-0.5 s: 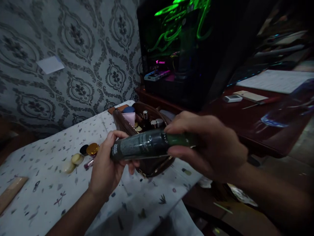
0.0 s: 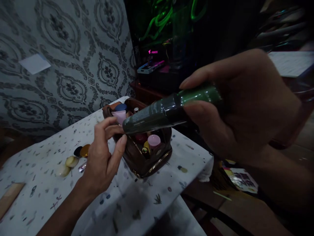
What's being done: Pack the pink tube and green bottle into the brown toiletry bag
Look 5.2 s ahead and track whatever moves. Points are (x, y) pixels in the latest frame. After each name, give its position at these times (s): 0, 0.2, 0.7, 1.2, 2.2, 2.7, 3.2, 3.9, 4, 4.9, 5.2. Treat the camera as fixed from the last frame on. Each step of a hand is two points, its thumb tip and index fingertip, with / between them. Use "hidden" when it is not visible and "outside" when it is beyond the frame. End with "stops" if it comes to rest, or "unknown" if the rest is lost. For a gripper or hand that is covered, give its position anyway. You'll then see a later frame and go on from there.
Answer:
dark green bottle: (172, 109) (155, 110) (122, 123) hidden hidden (121, 123) stops
left hand: (123, 137)/(119, 120) (119, 152)/(126, 143) (117, 155)/(125, 145) (116, 157)/(124, 145) (117, 162)/(124, 142) (119, 159)/(124, 142) (120, 156)/(126, 141) (121, 157)/(127, 140) (121, 156)/(127, 140) (119, 156)/(126, 141) (118, 157)/(125, 141)
right hand: (181, 96)/(176, 85) (156, 100)/(156, 92) (118, 126)/(116, 121) (121, 128)/(119, 124) (123, 133)/(122, 131) (122, 119)/(124, 121) (116, 114)/(121, 116) (120, 107)/(123, 111) (125, 105)/(129, 110) unknown

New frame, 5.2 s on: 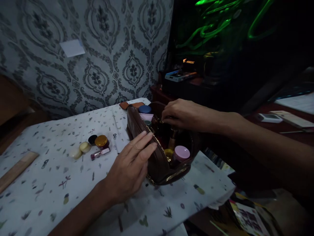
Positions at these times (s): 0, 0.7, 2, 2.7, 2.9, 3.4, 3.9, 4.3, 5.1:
red jar with gold lid: (102, 142) (102, 142) (102, 142) (102, 142) (102, 142) (103, 143) (101, 156) (98, 160) (100, 159)
pink lip gloss with silver cap: (100, 153) (100, 153) (103, 143) (89, 153) (87, 154) (79, 159) stops
left hand: (143, 159)/(157, 145) (115, 173)/(123, 165) (104, 143)/(106, 135) (87, 157)/(88, 153) (91, 150)/(91, 141) (104, 144)/(107, 137) (105, 157)/(105, 146) (104, 156)/(107, 155) (105, 157)/(106, 149)
right hand: (163, 119)/(163, 123) (165, 112)/(158, 111) (104, 149)/(103, 143) (106, 151)/(103, 148) (105, 152)/(104, 147) (106, 150)/(107, 144) (108, 139)/(97, 151) (104, 151)/(100, 156) (104, 142)/(97, 153)

